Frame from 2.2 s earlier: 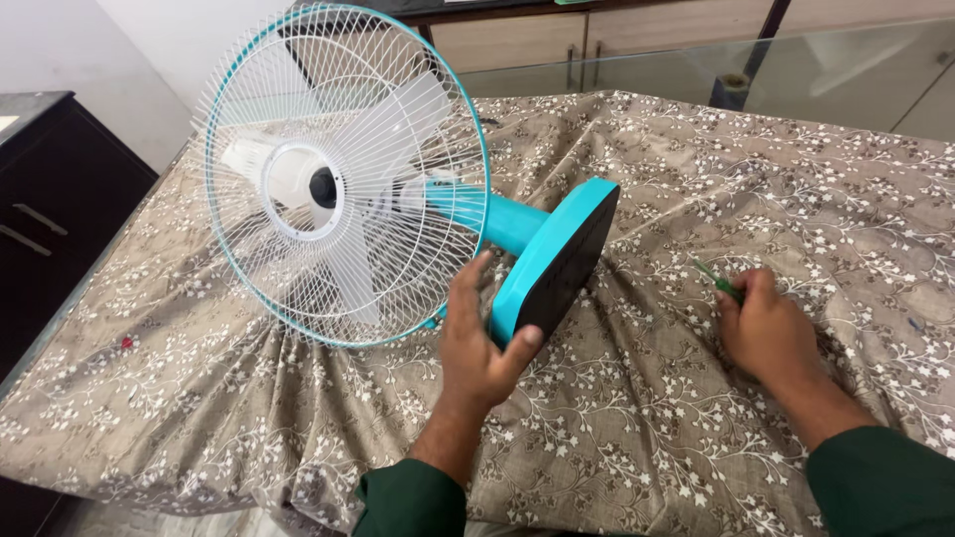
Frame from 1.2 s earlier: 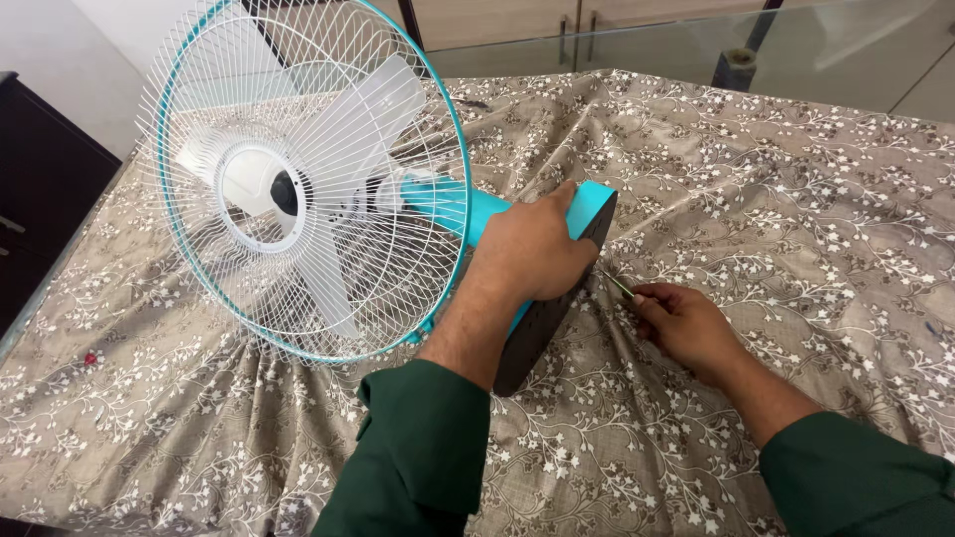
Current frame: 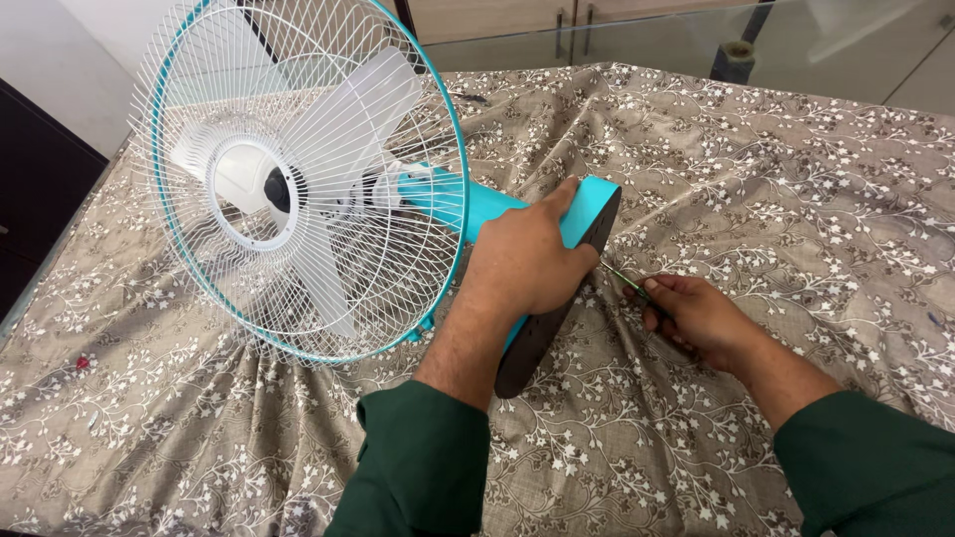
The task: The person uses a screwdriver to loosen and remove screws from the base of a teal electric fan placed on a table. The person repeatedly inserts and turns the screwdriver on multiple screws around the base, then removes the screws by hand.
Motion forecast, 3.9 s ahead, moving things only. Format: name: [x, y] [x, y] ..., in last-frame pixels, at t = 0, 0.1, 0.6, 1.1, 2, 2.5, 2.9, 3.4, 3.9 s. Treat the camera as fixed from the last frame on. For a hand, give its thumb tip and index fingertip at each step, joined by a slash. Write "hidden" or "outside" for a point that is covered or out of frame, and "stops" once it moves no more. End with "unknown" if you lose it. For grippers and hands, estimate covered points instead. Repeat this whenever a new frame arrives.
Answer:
green screwdriver: [642, 291] [642, 291] [642, 290] [640, 281] [627, 280] [635, 284] [639, 287] [627, 281] [619, 277]
right hand: [650, 285]/[629, 293] [650, 285]/[630, 294] [649, 284]/[631, 296] [645, 274]/[632, 293] [635, 275]/[630, 295] [638, 273]/[634, 289] [642, 273]/[633, 298] [631, 275]/[630, 296] [622, 279]/[633, 295]

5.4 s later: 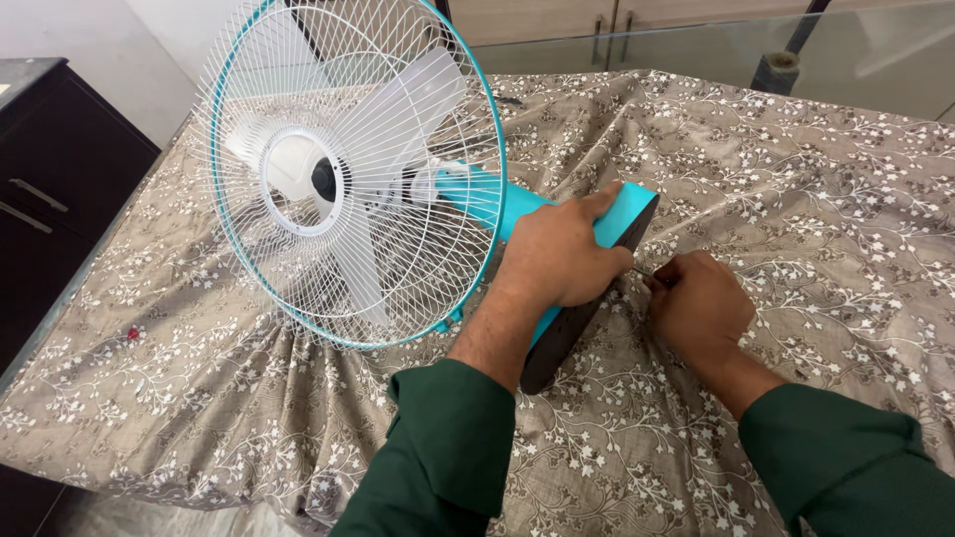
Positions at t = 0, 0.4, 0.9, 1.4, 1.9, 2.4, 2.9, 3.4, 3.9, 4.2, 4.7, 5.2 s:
green screwdriver: [654, 280] [654, 279] [664, 284] [651, 280] [649, 280] [650, 280] [650, 278] [654, 285] [649, 276] [657, 277] [735, 297] [735, 297]
right hand: [653, 280]/[663, 280] [658, 287]/[654, 285] [662, 274]/[651, 284] [652, 288]/[663, 284] [649, 283]/[662, 289] [658, 292]/[660, 286] [657, 285]/[656, 278] [648, 292]/[663, 288] [660, 287]/[658, 283] [660, 287]/[674, 285] [647, 283]/[642, 282] [640, 261]/[632, 275]

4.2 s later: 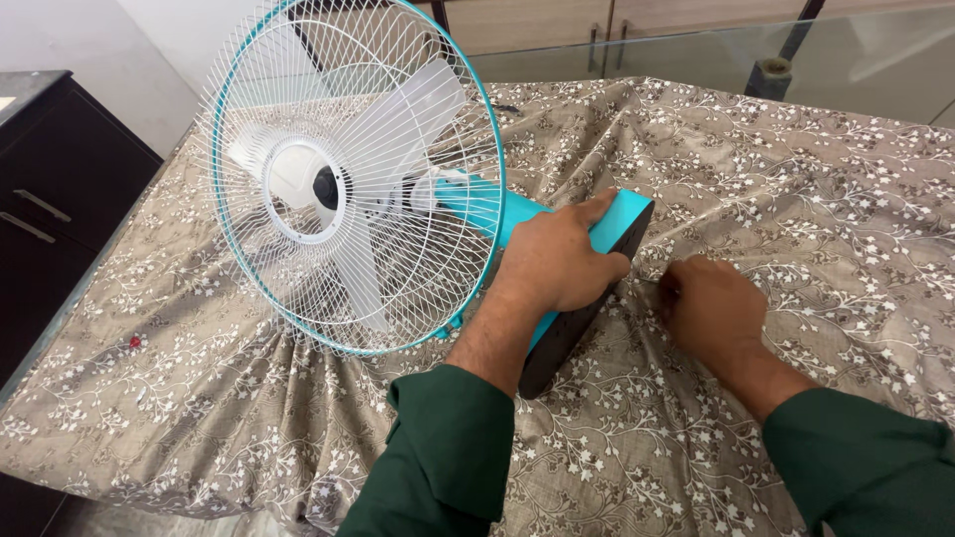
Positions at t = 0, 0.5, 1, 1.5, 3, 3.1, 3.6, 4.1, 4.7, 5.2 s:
green screwdriver: [654, 282] [730, 306] stops
left hand: [618, 268]/[609, 189] [623, 268]/[610, 188] [620, 267]/[610, 187] [621, 269]/[610, 185] [623, 268]/[610, 185] [623, 267]/[610, 185] [620, 267]/[610, 186] [621, 267]/[609, 185] [626, 257]/[606, 186] [567, 269]/[548, 206]
right hand: [658, 292]/[671, 289] [645, 288]/[640, 287] [638, 266]/[631, 280] [623, 284]/[635, 273] [630, 283]/[634, 274] [631, 283]/[637, 272] [627, 282]/[633, 272] [632, 282]/[637, 273] [652, 331]/[640, 317] [680, 398]/[668, 383]

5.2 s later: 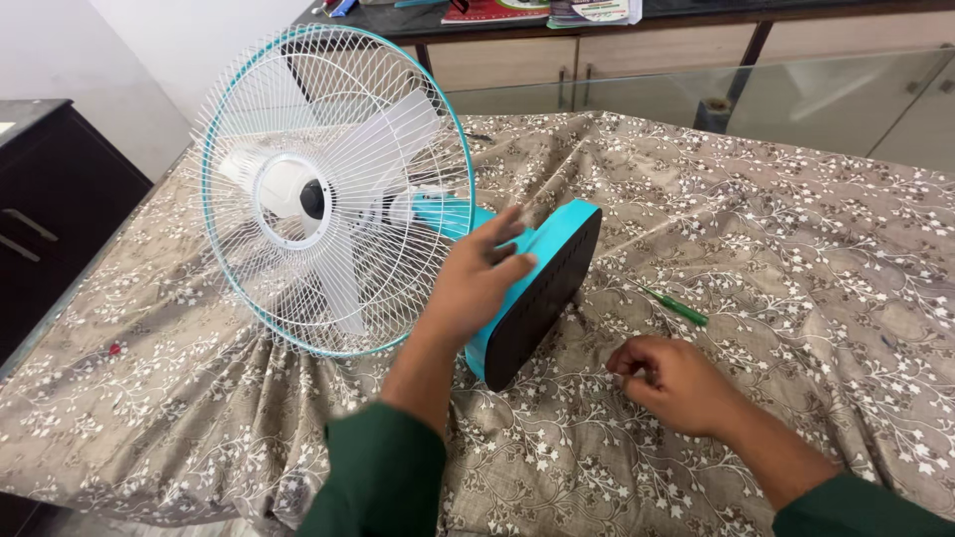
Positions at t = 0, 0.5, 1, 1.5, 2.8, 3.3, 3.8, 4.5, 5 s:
black fan base plate: [546, 301] [538, 297] [542, 292] [566, 314] [542, 284] [558, 284] [531, 281] [523, 309] [527, 312]
left hand: [524, 262]/[509, 209] [460, 358]/[454, 331] [492, 372]/[486, 353] [528, 395]/[510, 386] [509, 346]/[476, 299] [523, 336]/[482, 301] [486, 329]/[454, 303] [464, 348]/[438, 320] [483, 341]/[446, 309]
right hand: [629, 381]/[619, 369] [542, 390]/[548, 377] [520, 394]/[524, 379] [556, 412]/[562, 403] [540, 387]/[545, 382] [618, 318]/[626, 323] [631, 322]/[640, 307] [597, 222]/[558, 231] [600, 233]/[567, 236]

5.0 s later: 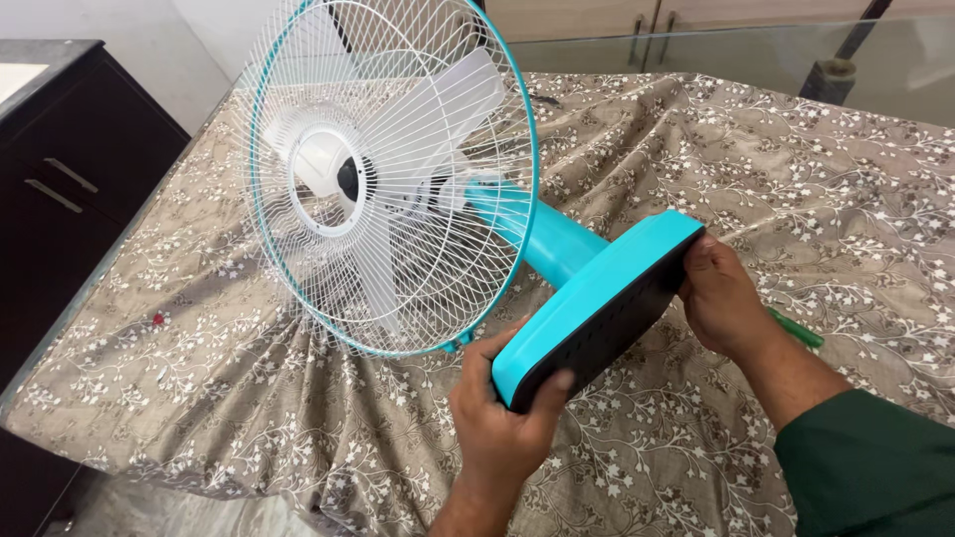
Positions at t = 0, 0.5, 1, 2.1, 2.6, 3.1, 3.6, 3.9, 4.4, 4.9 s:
teal electric table fan: [452, 192] [462, 197] [458, 194] [469, 183] [467, 195] [465, 196] [456, 199] [455, 197] [461, 192] [460, 188]
black fan base plate: [609, 327] [633, 320] [635, 316] [624, 314] [620, 315] [623, 313] [621, 315] [624, 313] [631, 312] [634, 306]
left hand: [568, 372]/[524, 326] [581, 388]/[545, 336] [576, 387]/[541, 337] [584, 375]/[552, 345] [583, 390]/[550, 347] [558, 427]/[526, 356] [554, 420]/[540, 376] [556, 420]/[543, 374] [556, 419]/[542, 369] [556, 414]/[541, 366]
right hand: [705, 238]/[658, 236] [709, 227]/[663, 226] [664, 273]/[647, 263] [745, 358]/[743, 339] [754, 360]/[753, 351] [743, 356]/[739, 350] [584, 410]/[574, 408] [577, 413]/[570, 408] stops

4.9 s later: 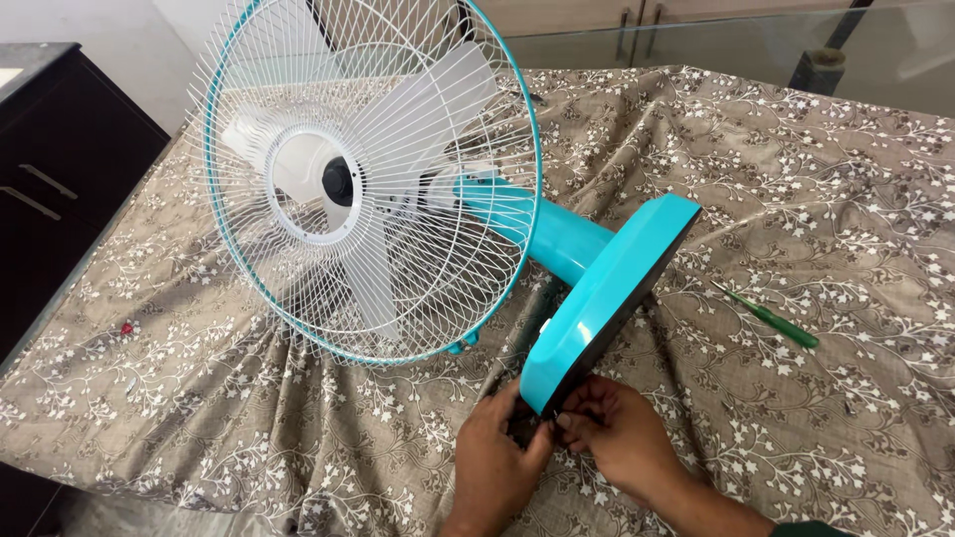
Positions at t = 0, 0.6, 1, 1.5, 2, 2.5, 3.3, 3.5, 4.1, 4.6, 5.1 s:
green screwdriver: [771, 319] [771, 319] [771, 319] [771, 319] [771, 319] [771, 319] [775, 322] [781, 325] [866, 309] [639, 441] [619, 437]
right hand: [564, 421]/[563, 413] [564, 426]/[558, 420] [556, 424]/[555, 424] [562, 419]/[560, 420] [564, 419]/[556, 421] [561, 418]/[560, 420] [784, 345]/[806, 322] [786, 341]/[805, 324] [863, 326]/[867, 316] [654, 446]/[663, 430] [624, 449]/[617, 421]

